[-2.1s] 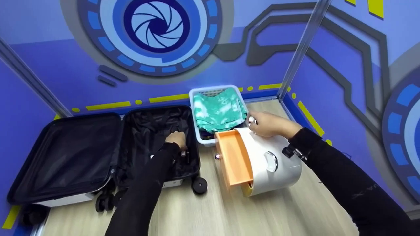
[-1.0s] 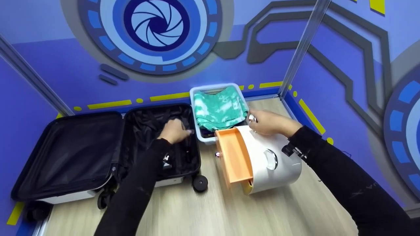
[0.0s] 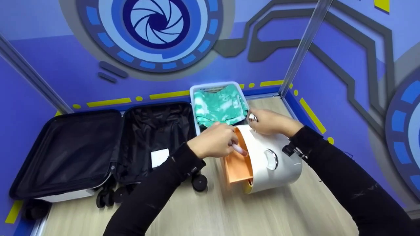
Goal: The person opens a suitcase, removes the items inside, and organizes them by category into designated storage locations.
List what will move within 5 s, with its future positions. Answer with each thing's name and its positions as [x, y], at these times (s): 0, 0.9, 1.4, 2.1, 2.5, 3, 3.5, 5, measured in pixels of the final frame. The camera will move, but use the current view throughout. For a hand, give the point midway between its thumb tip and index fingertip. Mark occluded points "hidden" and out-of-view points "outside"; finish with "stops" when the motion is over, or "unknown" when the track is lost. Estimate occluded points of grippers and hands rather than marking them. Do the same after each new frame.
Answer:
orange drawer: [238, 161] [238, 161] [238, 161] [238, 155] [244, 154] stops
yellow drawer: [248, 187] [248, 187] [248, 187] [248, 187] [248, 187] [248, 187] [239, 166] [230, 162]
pink cosmetic tube: [239, 149] [232, 164] [236, 165] [236, 165] hidden hidden hidden hidden
left hand: [235, 151] [235, 149] [220, 143] [230, 156] [242, 154] [240, 157] [238, 164] [218, 166]

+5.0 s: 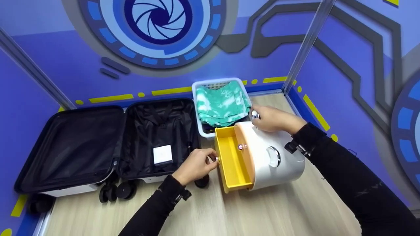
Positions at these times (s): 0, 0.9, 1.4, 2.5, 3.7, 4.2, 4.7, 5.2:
small white square box: [163, 155] [164, 154] [163, 154] [168, 148] [231, 154] [234, 160] [234, 159] [237, 161]
left hand: [220, 163] [168, 153] [162, 157] [168, 151] [233, 156] [236, 161] stops

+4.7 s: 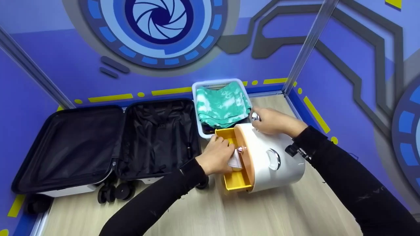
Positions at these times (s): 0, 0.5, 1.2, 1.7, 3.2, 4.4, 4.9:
yellow drawer: [236, 174] [236, 174] [232, 161] [234, 161] [240, 161] stops
gray-green drawer: hidden hidden hidden hidden [237, 168] [231, 167] [227, 168]
left hand: [236, 161] [233, 163] [218, 158] [225, 163] [236, 168] [227, 171] [215, 175]

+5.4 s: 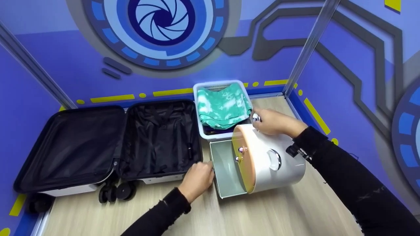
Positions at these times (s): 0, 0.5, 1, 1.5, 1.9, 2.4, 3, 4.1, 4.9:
black cosmetic tube: [190, 151] hidden hidden hidden hidden [215, 138] [226, 173] [229, 172] [229, 172]
left hand: [213, 172] [194, 146] [191, 146] [194, 148] [194, 140] [220, 144] [228, 168] [212, 175] [223, 174]

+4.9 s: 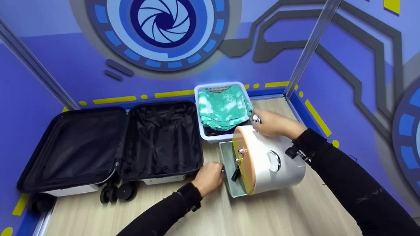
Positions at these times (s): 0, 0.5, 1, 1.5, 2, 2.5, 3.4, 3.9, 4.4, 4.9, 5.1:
white oval cosmetic organizer: [269, 161] [268, 160] [268, 161] [269, 160] [269, 160] [267, 160] [282, 156] [286, 153] [288, 149] [288, 139] [289, 131]
orange drawer: [245, 154] [245, 154] [245, 154] [245, 154] [245, 154] [246, 153] [266, 151] [273, 149] [279, 147] [292, 141] [293, 136]
yellow drawer: [241, 163] [241, 163] [241, 163] [241, 163] [241, 163] [242, 162] [260, 160] [266, 158] [273, 157] [285, 152] [289, 148]
gray-green drawer: [230, 169] [238, 170] [239, 170] [239, 170] [239, 170] [239, 169] [255, 168] [261, 167] [266, 166] [278, 160] [283, 157]
left hand: [223, 175] [234, 172] [236, 172] [212, 163] [188, 171] stops
right hand: [253, 120] [252, 119] [253, 124] [254, 123] [256, 122] [262, 128] [273, 119] [277, 120] [279, 121] [281, 114] [282, 112]

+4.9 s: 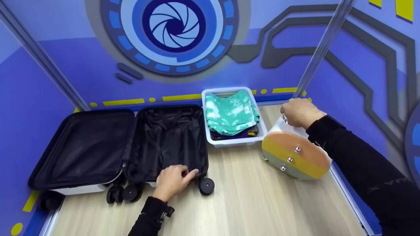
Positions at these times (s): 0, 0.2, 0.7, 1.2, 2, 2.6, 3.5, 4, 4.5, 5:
white oval cosmetic organizer: [296, 146] [297, 138] [293, 130] [294, 129] [288, 113] [286, 107] [283, 103] stops
orange drawer: [299, 147] [301, 143] [296, 135] [291, 135] [315, 114] [310, 107] [304, 101] [297, 105] stops
yellow drawer: [292, 159] [296, 155] [295, 147] [292, 148] [280, 130] [273, 123] [265, 118] [277, 120] stops
gray-green drawer: [285, 167] [290, 164] [292, 157] [290, 157] [281, 139] [276, 132] [270, 127] [278, 128] stops
left hand: [194, 177] [194, 177] [194, 177] [194, 177] [194, 177] [194, 177] [194, 176] [194, 177] [194, 176] [191, 154]
right hand: [288, 120] [290, 118] [291, 115] [293, 112] [286, 100] [284, 92] [280, 87] [276, 89] [250, 116] [231, 139]

